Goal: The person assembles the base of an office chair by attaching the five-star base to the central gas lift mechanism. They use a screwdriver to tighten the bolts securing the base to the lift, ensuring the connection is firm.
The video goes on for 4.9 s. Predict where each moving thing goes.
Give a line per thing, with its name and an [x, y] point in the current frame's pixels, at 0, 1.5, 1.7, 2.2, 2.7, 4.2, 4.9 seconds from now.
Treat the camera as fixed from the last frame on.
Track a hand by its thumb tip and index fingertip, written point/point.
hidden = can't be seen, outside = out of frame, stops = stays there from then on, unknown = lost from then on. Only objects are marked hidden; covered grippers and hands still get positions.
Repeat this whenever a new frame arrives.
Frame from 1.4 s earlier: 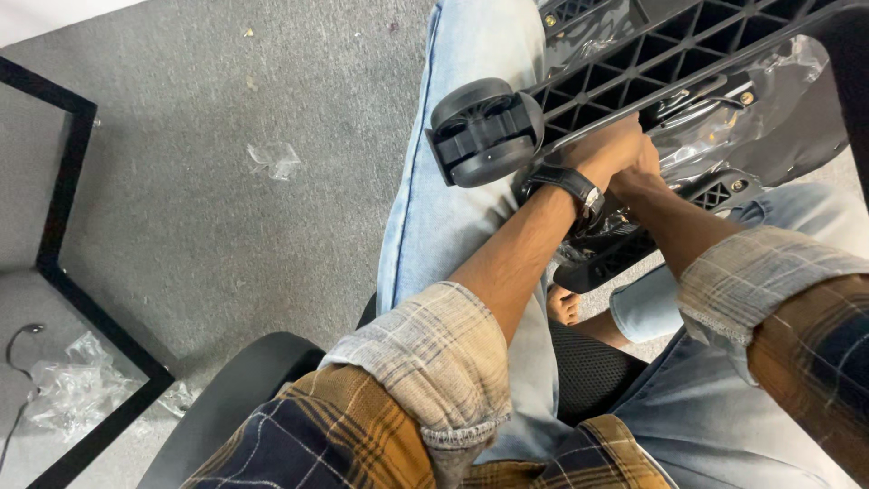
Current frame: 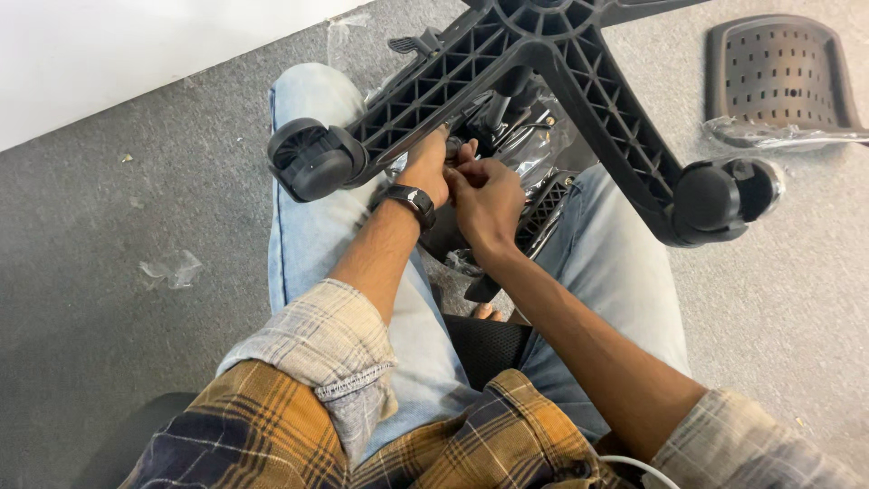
black office chair with five-star wheeled base: [540, 19] [534, 5] [531, 5] [514, 14] [513, 24] [506, 15] [512, 1]
screwdriver with red and black handle: hidden [585, 167] [592, 160] [615, 139] [710, 189] [638, 233] [671, 129]
left hand: [445, 125]/[457, 136] [447, 119]/[443, 133] [448, 124]/[440, 133] [465, 142]/[472, 150] [540, 79]/[487, 136] [505, 51]/[440, 72] [459, 122]/[415, 85]
right hand: [452, 169]/[460, 171] [592, 153]/[592, 168] [651, 120]/[615, 141] [588, 169]/[563, 179] [736, 175]/[707, 169] [648, 199]/[630, 206] [673, 146]/[631, 157]

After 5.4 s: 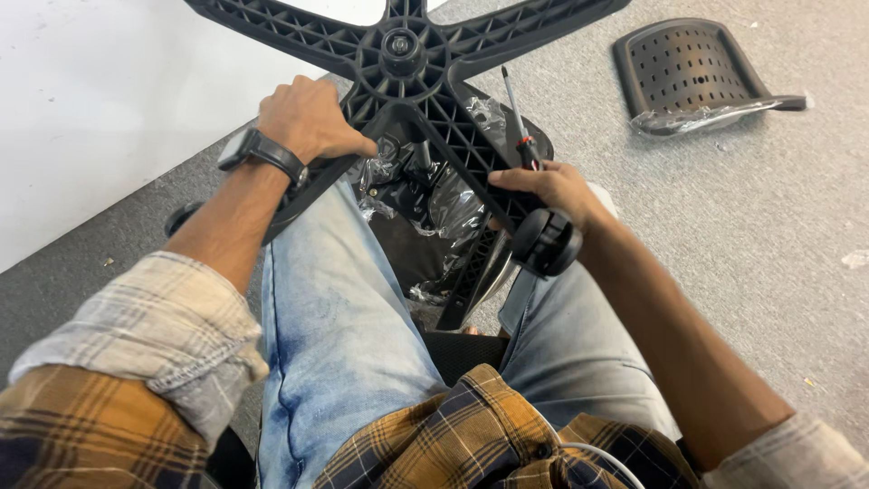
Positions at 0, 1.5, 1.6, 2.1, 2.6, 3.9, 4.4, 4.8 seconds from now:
black office chair with five-star wheeled base: [402, 61] [365, 87] [361, 88] [364, 89] [366, 85] [386, 84] [372, 107] [375, 95]
screwdriver with red and black handle: [524, 139] [565, 198] [583, 190] [585, 187] [626, 129] [518, 162] [488, 152] [489, 158]
left hand: [370, 155]/[324, 129] [552, 93]/[512, 160] [550, 109]/[520, 153] [543, 102]/[533, 142] [516, 140]/[493, 157] [396, 154]/[378, 206] [418, 153]/[386, 214] [423, 149]/[403, 220]
right hand: [495, 180]/[495, 188] [558, 166]/[560, 181] [582, 163]/[584, 173] [585, 140]/[567, 152] [587, 148]/[575, 155] [524, 157]/[535, 161] [490, 145]/[502, 148] [492, 154]/[502, 156]

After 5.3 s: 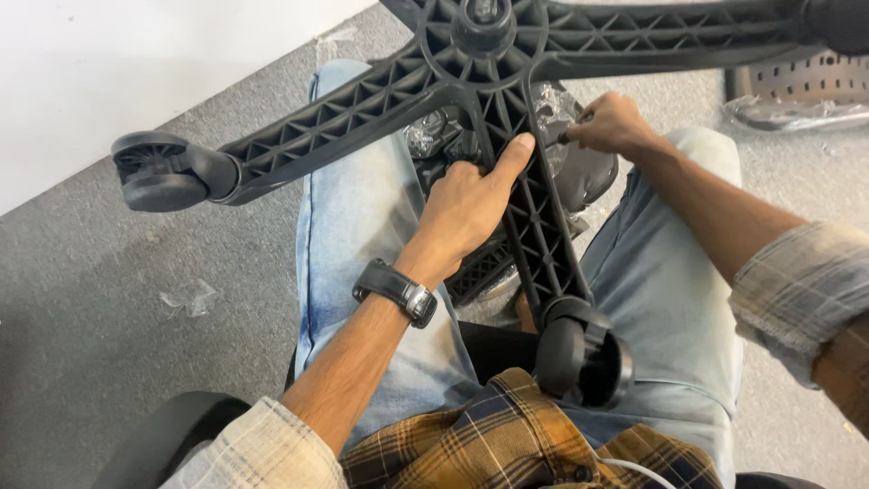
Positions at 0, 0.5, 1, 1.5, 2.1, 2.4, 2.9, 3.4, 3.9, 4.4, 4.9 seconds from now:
left hand: [528, 140]/[491, 207] [523, 149]/[489, 229] [522, 148]/[501, 223] [526, 148]/[497, 227] [531, 156]/[499, 226] [508, 160]/[491, 221] [497, 163]/[484, 197] [488, 167]/[474, 197] [493, 163]/[491, 207] [491, 168]/[492, 204] [488, 165]/[498, 187]

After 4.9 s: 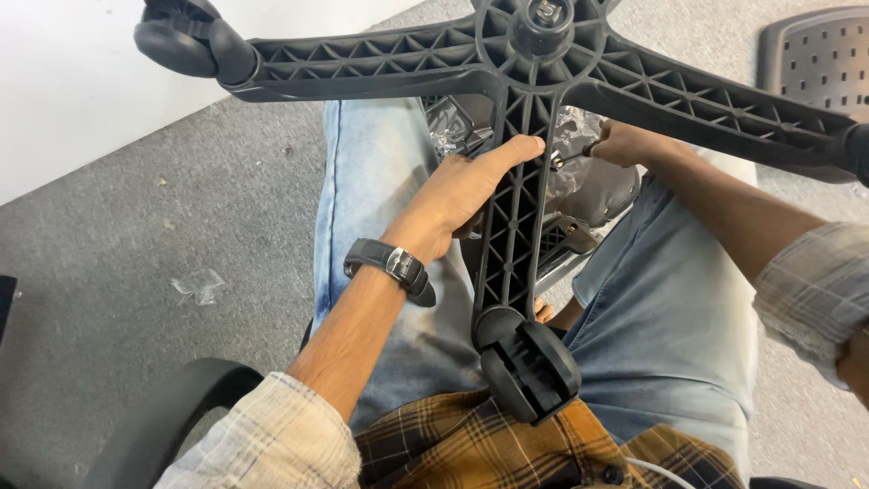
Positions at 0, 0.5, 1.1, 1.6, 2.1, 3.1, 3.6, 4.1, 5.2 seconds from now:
black office chair with five-star wheeled base: [540, 39] [549, 34] [572, 36] [553, 41] [560, 39] [556, 39] stops
left hand: [534, 148]/[533, 175] [541, 151]/[534, 183] [556, 145]/[548, 187] [543, 152]/[524, 181] [546, 160]/[545, 197] [542, 153]/[541, 188] [542, 159]/[532, 191] [552, 182]/[542, 209] [540, 164]/[542, 195]
right hand: [595, 149]/[602, 147] [592, 146]/[606, 156] [573, 153]/[570, 143] [604, 150]/[606, 158] [591, 155]/[609, 156] [600, 159]/[616, 151] [596, 149]/[598, 161] [565, 148]/[562, 125] [574, 149]/[575, 142]

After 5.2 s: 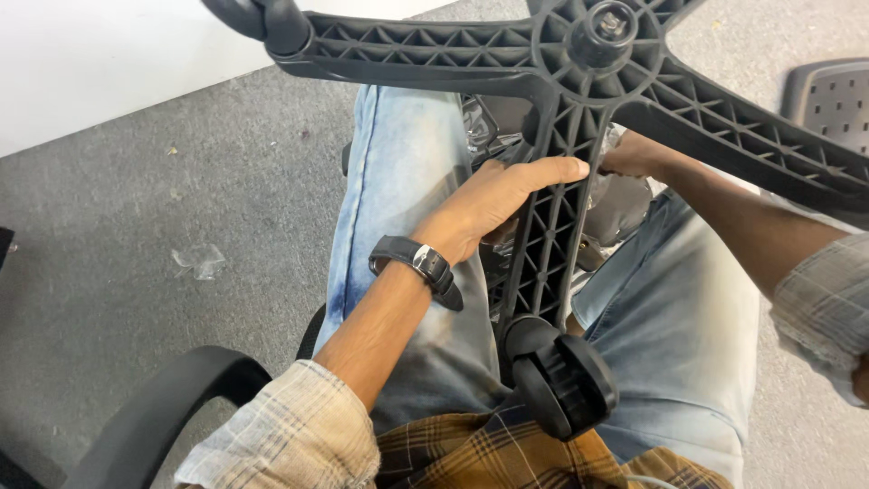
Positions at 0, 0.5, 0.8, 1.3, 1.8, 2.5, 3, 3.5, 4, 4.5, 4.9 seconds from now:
black office chair with five-star wheeled base: [599, 48] [596, 45] [613, 40] [596, 46] [586, 49] [582, 53] [581, 48] [587, 39] [591, 44] [605, 47] [615, 46]
screwdriver with red and black handle: [603, 171] [615, 172] [624, 175] [623, 175] [621, 174] [617, 176] [629, 163] [618, 159] [617, 156] [620, 158] hidden
left hand: [575, 166]/[569, 199] [575, 156]/[553, 194] [566, 127]/[498, 182] [511, 112]/[422, 119] [492, 102]/[440, 65] [492, 77]/[435, 58] outside/[501, 36] outside/[518, 19] outside/[518, 24] outside/[526, 39] outside/[537, 20]
right hand: [593, 160]/[594, 154] [614, 171]/[619, 176] [628, 175]/[624, 172] [655, 161]/[653, 166] [638, 172]/[633, 178] [635, 172]/[632, 177] [635, 151]/[642, 164] [624, 147]/[634, 151] [627, 138]/[629, 146] [590, 147]/[602, 158] [607, 163]/[622, 160]

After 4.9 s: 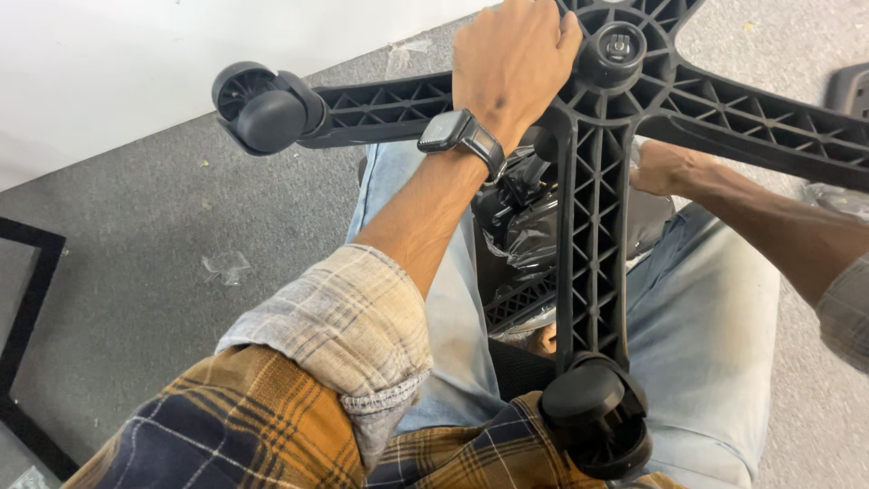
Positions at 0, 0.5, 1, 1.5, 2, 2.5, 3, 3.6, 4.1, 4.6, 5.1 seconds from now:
black office chair with five-star wheeled base: [612, 68] [609, 65] [615, 67] [619, 66] [616, 64] [593, 69] [600, 75] [605, 78] [602, 72] [600, 75] [596, 77]
left hand: [571, 11]/[538, 44] [567, 10]/[539, 42] [576, 12]/[549, 50] [570, 17]/[550, 57] [571, 18]/[549, 55] [554, 21]/[520, 68] [559, 30]/[517, 77] [556, 36]/[519, 79] [559, 33]/[527, 60] [555, 33]/[522, 74] [555, 37]/[520, 71]
right hand: [615, 177]/[631, 175] [616, 175]/[627, 176] [608, 165]/[612, 178] [624, 185]/[628, 174] [622, 191]/[637, 183] [618, 179]/[621, 183] [622, 183]/[633, 196] [629, 185]/[631, 169] [639, 195]/[642, 203] [628, 183]/[629, 189] [622, 188]/[637, 180]

